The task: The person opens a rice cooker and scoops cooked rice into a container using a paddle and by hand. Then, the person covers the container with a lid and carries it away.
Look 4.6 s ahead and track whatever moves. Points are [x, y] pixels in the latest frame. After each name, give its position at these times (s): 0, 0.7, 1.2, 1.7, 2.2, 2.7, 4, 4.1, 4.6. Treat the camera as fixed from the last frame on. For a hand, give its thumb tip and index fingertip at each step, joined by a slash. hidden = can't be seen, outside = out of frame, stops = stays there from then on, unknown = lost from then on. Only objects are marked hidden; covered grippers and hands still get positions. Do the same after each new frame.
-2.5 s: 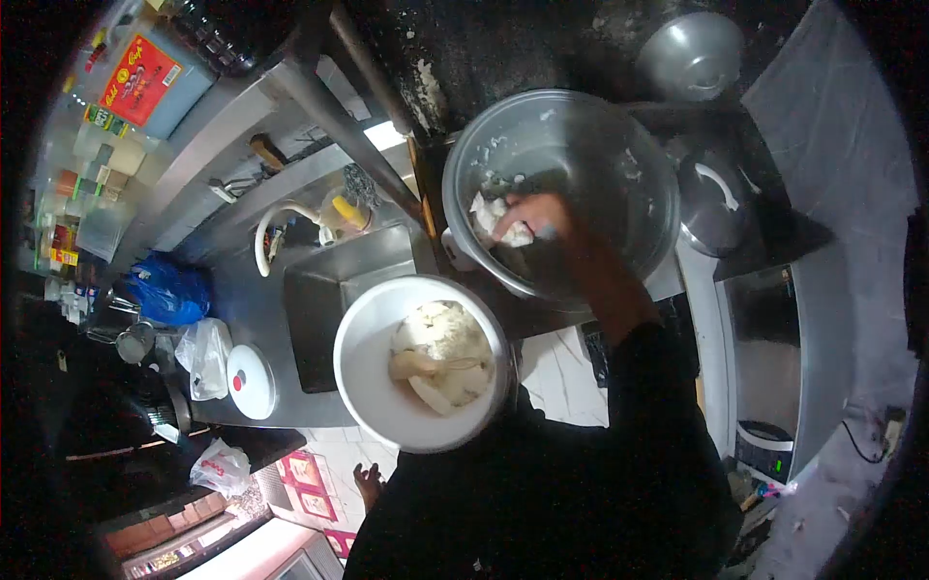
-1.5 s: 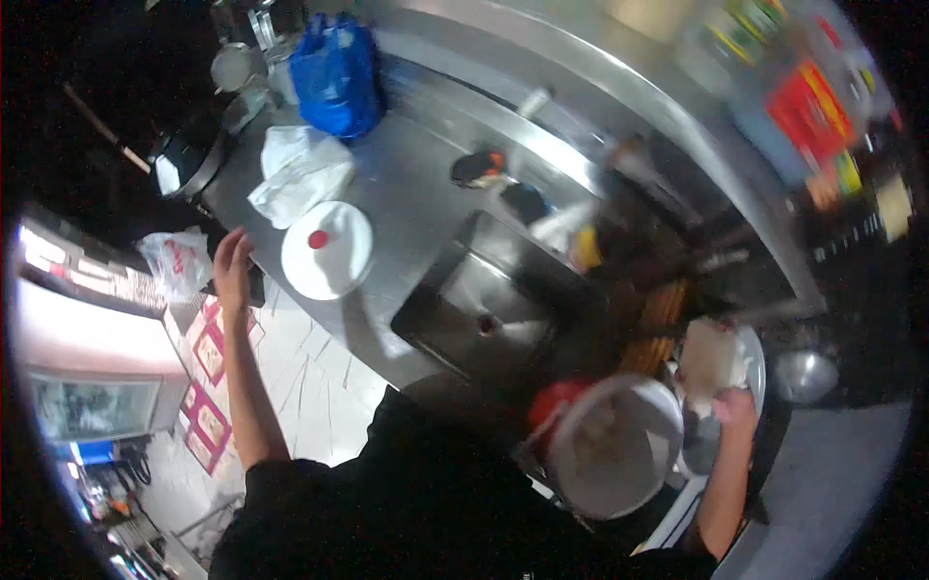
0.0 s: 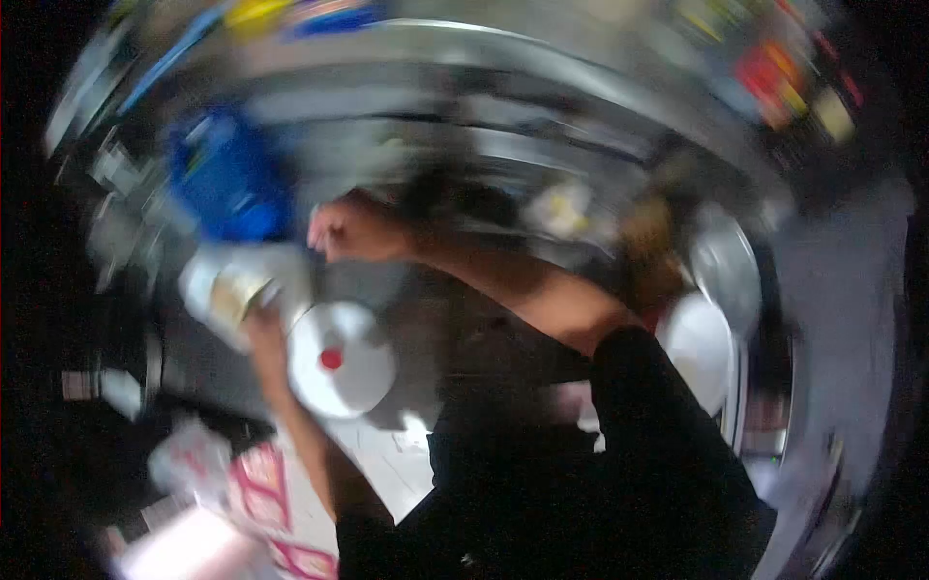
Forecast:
handful of rice scraps: hidden [695, 303] [695, 303] [708, 309] [727, 318] [758, 334] [255, 329] hidden hidden
left hand: [276, 303]/[266, 286] [508, 345]/[483, 330] [627, 362]/[608, 359] [653, 357]/[628, 355] [743, 371]/[718, 346] outside [297, 352]/[297, 341] [303, 350]/[294, 335] [335, 404]/[299, 395]
right hand: [328, 247]/[319, 243] [716, 288]/[715, 274] [684, 275]/[679, 265] [701, 308]/[697, 302] [720, 274]/[713, 275] [757, 281]/[747, 288] [246, 320]/[241, 320] [256, 331]/[250, 328] [764, 300]/[763, 292]

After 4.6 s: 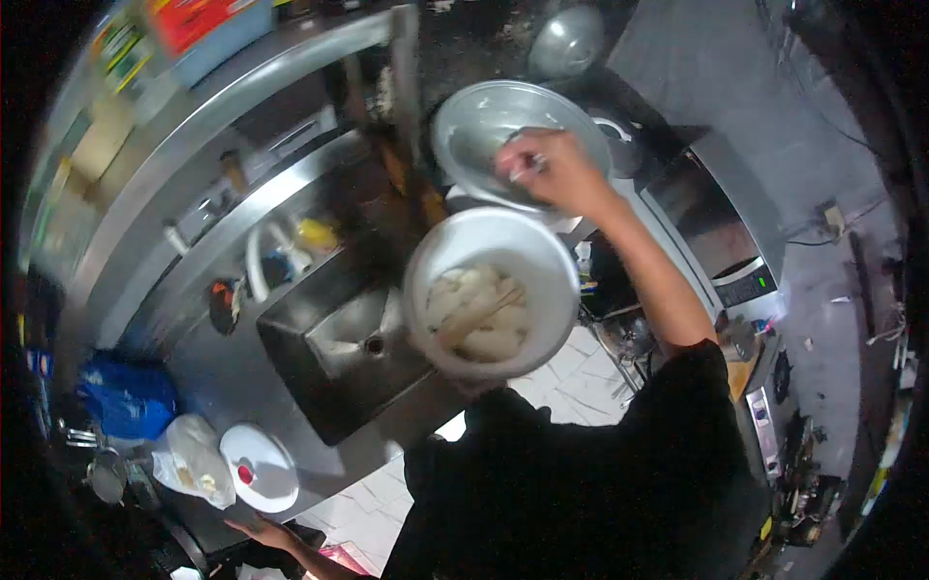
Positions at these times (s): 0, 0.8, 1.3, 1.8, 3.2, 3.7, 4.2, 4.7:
left hand: [249, 512]/[225, 518] [480, 503]/[467, 494] [453, 517]/[452, 509] [419, 573]/[421, 565] [360, 504]/[354, 503] [307, 359]/[311, 349] [256, 328]/[257, 316] [255, 375]/[256, 360]
right hand: [515, 174]/[505, 165] [543, 189]/[535, 184] [429, 233]/[411, 216] [166, 504]/[172, 510] [294, 271]/[303, 262] [291, 331]/[291, 334] [289, 334]/[286, 339] [314, 331]/[306, 332]

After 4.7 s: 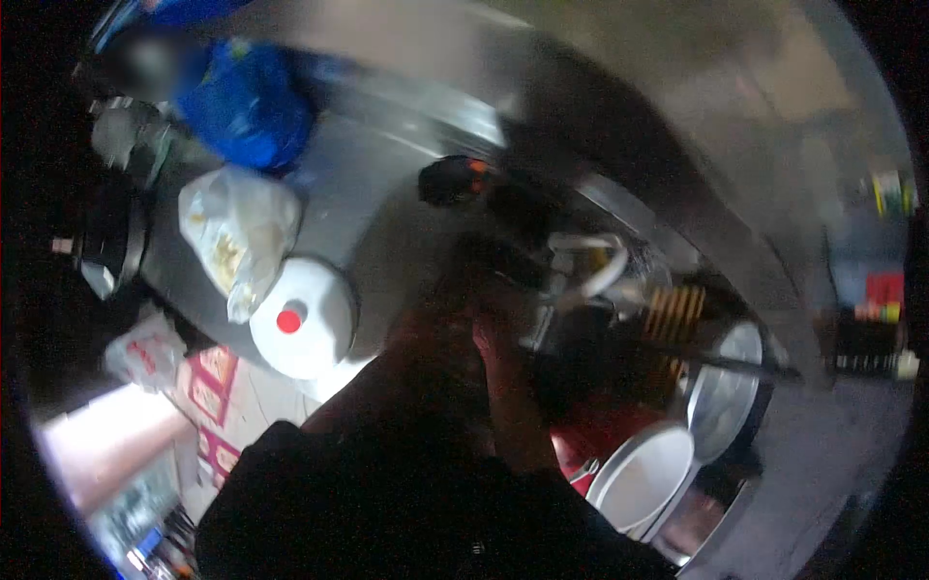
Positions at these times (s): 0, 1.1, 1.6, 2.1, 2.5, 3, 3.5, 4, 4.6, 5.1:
red rice bucket with white interior: [629, 468] [629, 468] [629, 468] [629, 468] [609, 501] outside outside outside outside outside
white lid with red knob: [302, 316] [346, 303] [584, 436] [644, 494] [642, 516] outside outside outside outside outside
left hand: [437, 302]/[452, 289] [347, 355]/[330, 329] [610, 456]/[618, 438] [661, 499]/[669, 491] [657, 525]/[669, 510] [565, 432]/[569, 410] [453, 498]/[454, 493] [450, 526]/[449, 517] [429, 558]/[429, 550] [421, 530]/[430, 524]
right hand: [496, 303]/[487, 291] [499, 315]/[497, 307] [503, 394]/[505, 385] [578, 526]/[580, 514] [594, 526]/[593, 516] outside outside outside outside [386, 571]/[383, 569]

